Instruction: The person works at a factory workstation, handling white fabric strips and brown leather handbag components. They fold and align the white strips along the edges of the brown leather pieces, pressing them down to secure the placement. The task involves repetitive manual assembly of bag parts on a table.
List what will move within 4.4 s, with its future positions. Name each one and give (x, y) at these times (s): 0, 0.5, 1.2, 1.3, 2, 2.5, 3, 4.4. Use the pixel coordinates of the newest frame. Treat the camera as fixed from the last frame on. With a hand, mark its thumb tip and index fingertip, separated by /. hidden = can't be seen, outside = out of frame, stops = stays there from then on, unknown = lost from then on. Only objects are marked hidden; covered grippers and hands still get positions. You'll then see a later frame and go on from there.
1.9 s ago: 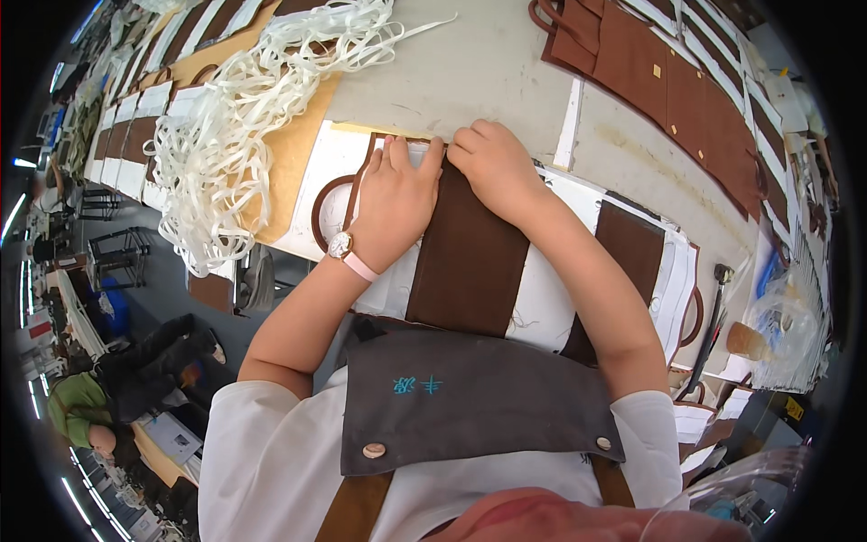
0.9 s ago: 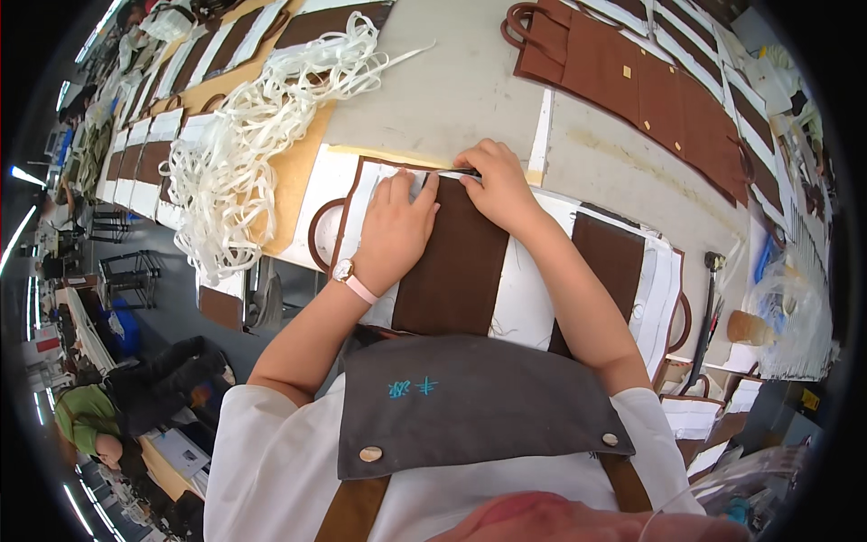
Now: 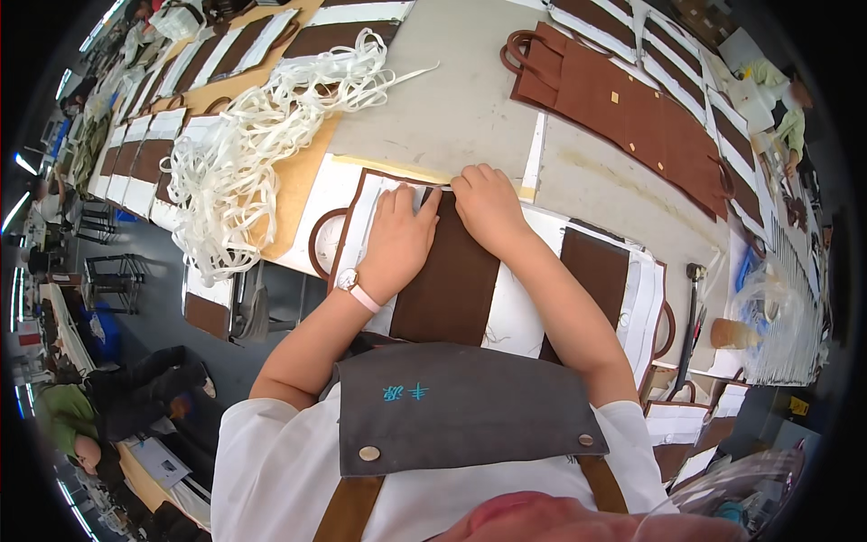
left hand: (432, 218)/(437, 189) (434, 230)/(440, 197) (438, 241)/(442, 202) (437, 239)/(441, 200) (420, 224)/(431, 191) (434, 236)/(450, 202) (433, 240)/(460, 204) (433, 239)/(460, 201)
right hand: (463, 199)/(460, 193) (465, 202)/(460, 191) (463, 212)/(454, 200) (461, 214)/(453, 202) (459, 221)/(455, 214) (494, 213)/(492, 197) (487, 206)/(484, 199) (485, 209)/(485, 203)

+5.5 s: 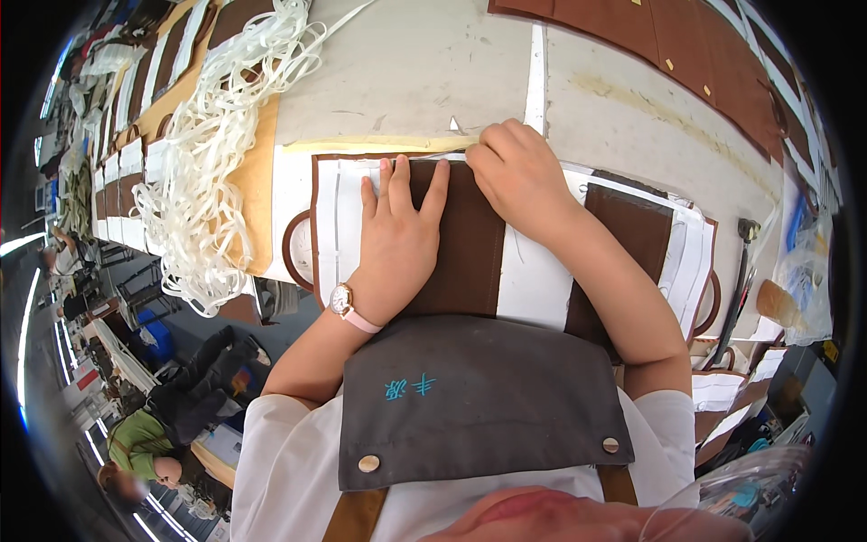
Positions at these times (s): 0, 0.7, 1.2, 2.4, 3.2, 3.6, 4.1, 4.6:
brown and white handbag panel: (539, 260) (540, 256) (540, 257) (520, 257) (516, 257) (515, 258) (507, 264) (507, 269)
thin white edging strip: (545, 165) (544, 168) (542, 168) (528, 165) (525, 163) (522, 162) (516, 169) (517, 173)
left hand: (419, 210)/(439, 162) (425, 212)/(446, 163) (422, 209)/(441, 158) (447, 204)/(455, 161) (456, 197)/(459, 157) (456, 194)/(469, 154) (469, 212)/(460, 167) (483, 214)/(484, 174)
right hand: (481, 166)/(477, 161) (488, 174)/(471, 166) (484, 175)/(465, 164) (484, 193)/(479, 185) (498, 164)/(489, 159) (499, 198)/(497, 186) (490, 184)/(476, 162) (504, 178)/(494, 156)

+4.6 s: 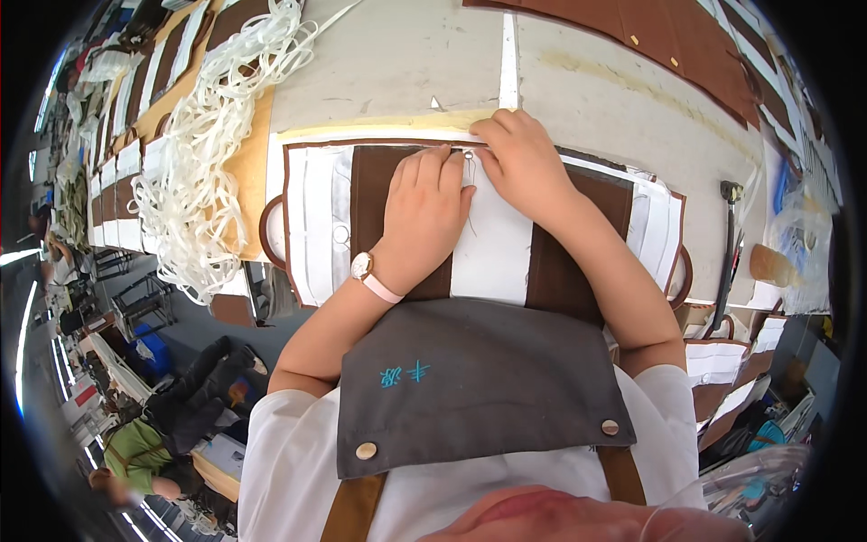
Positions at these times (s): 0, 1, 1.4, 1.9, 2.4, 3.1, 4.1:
brown and white handbag panel: (493, 238) (492, 238) (472, 232) (462, 235) stops
thin white edging strip: (496, 146) (500, 149) (480, 137) stops
left hand: (467, 188)/(465, 147) (484, 181)/(500, 142) (455, 168)/(462, 130) (477, 166)/(480, 133) (513, 184)/(527, 155) stops
right hand: (485, 153)/(474, 133) (536, 173)/(526, 161) (522, 150)/(503, 135) (524, 179)/(518, 168) (559, 168)/(558, 161) (566, 162)/(564, 156) (545, 153)/(539, 145)

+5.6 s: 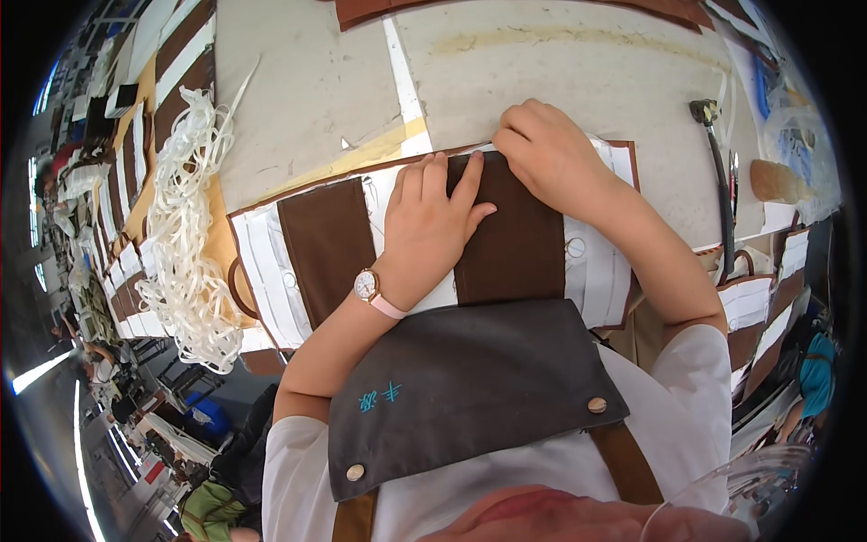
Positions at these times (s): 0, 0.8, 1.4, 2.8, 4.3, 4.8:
right hand: (514, 155)/(504, 147) (533, 149)/(532, 141) (539, 149)/(533, 139) (533, 147)/(537, 143) (531, 141)/(529, 135) (518, 144)/(509, 136)

